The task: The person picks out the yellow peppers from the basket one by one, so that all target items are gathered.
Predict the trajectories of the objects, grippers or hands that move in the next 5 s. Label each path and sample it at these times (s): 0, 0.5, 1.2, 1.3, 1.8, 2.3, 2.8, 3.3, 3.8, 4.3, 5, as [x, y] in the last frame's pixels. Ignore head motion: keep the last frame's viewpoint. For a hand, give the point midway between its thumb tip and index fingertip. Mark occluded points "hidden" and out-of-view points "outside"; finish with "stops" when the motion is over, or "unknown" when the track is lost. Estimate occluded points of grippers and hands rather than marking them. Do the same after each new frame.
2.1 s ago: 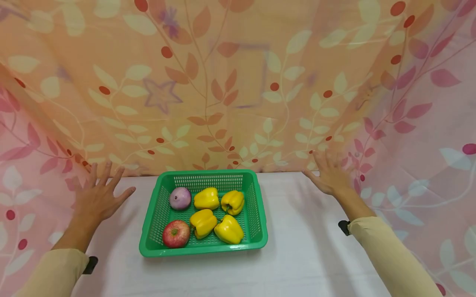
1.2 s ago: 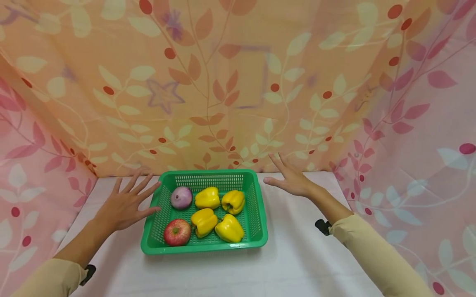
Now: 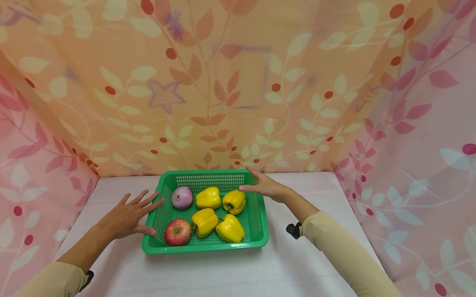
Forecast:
yellow bell pepper: [234, 202] [234, 202] [234, 202] [234, 202] [232, 201] [231, 202] [230, 202] [235, 190] [249, 175] [287, 176] [305, 192]
right hand: [242, 177] [236, 179] [234, 183] [233, 184] [228, 197] [228, 197] [228, 197] [233, 184] [246, 169] [285, 171] [309, 187]

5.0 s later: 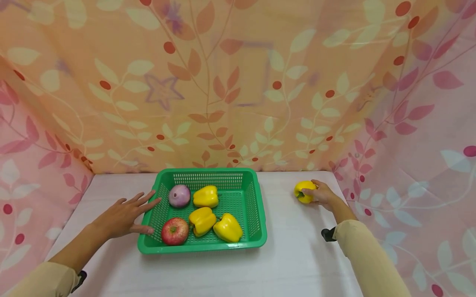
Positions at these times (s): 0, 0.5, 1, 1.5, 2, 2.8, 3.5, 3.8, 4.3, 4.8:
right hand: [307, 187] [314, 189] [314, 189] [309, 178] [264, 168] [223, 201] [217, 217] [217, 225] stops

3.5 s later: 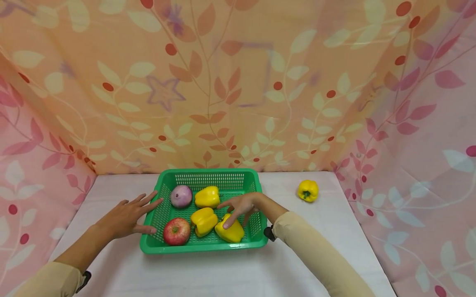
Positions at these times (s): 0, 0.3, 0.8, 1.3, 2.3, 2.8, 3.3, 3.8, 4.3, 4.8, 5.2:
yellow bell pepper: [230, 229] [228, 229] [227, 229] [227, 229] [252, 180] [272, 172] [284, 187] [285, 194] stops
right hand: [219, 218] [218, 225] [219, 226] [219, 226] [247, 175] [269, 168] [281, 180] [283, 187] [283, 185] [276, 169] [253, 165]

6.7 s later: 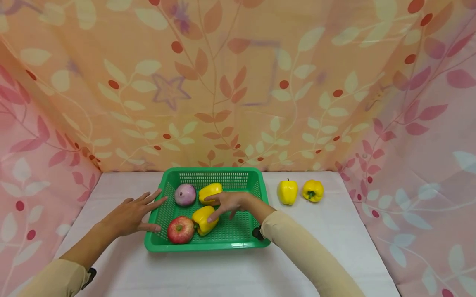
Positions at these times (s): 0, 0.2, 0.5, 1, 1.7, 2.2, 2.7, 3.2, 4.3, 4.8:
yellow bell pepper: [205, 220] [205, 220] [203, 221] [203, 221] [203, 220] [208, 208] [244, 194] [283, 192] [320, 211] [318, 211]
right hand: [204, 211] [202, 215] [198, 218] [200, 220] [200, 221] [206, 208] [242, 195] [284, 192] [321, 211] [320, 210]

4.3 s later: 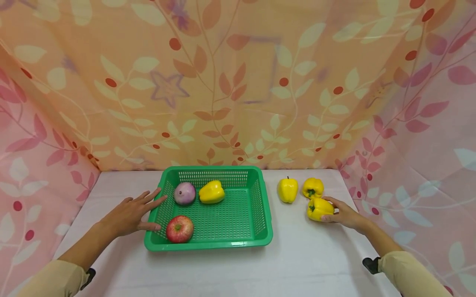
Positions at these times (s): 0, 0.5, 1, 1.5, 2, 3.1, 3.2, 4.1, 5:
right hand: [321, 209] [320, 208] [320, 208] [326, 201] [290, 170] [222, 180] [220, 182] [210, 189] [209, 190]

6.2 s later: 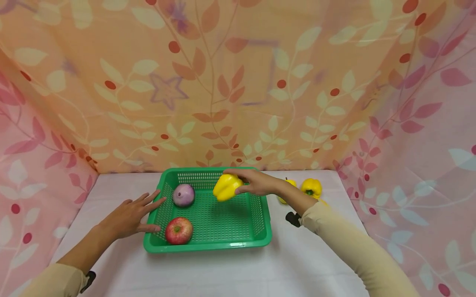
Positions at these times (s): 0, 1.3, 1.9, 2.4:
yellow bell pepper: [227, 187] [287, 198] [285, 212] [285, 213]
right hand: [228, 183] [291, 196] [288, 208] [289, 209]

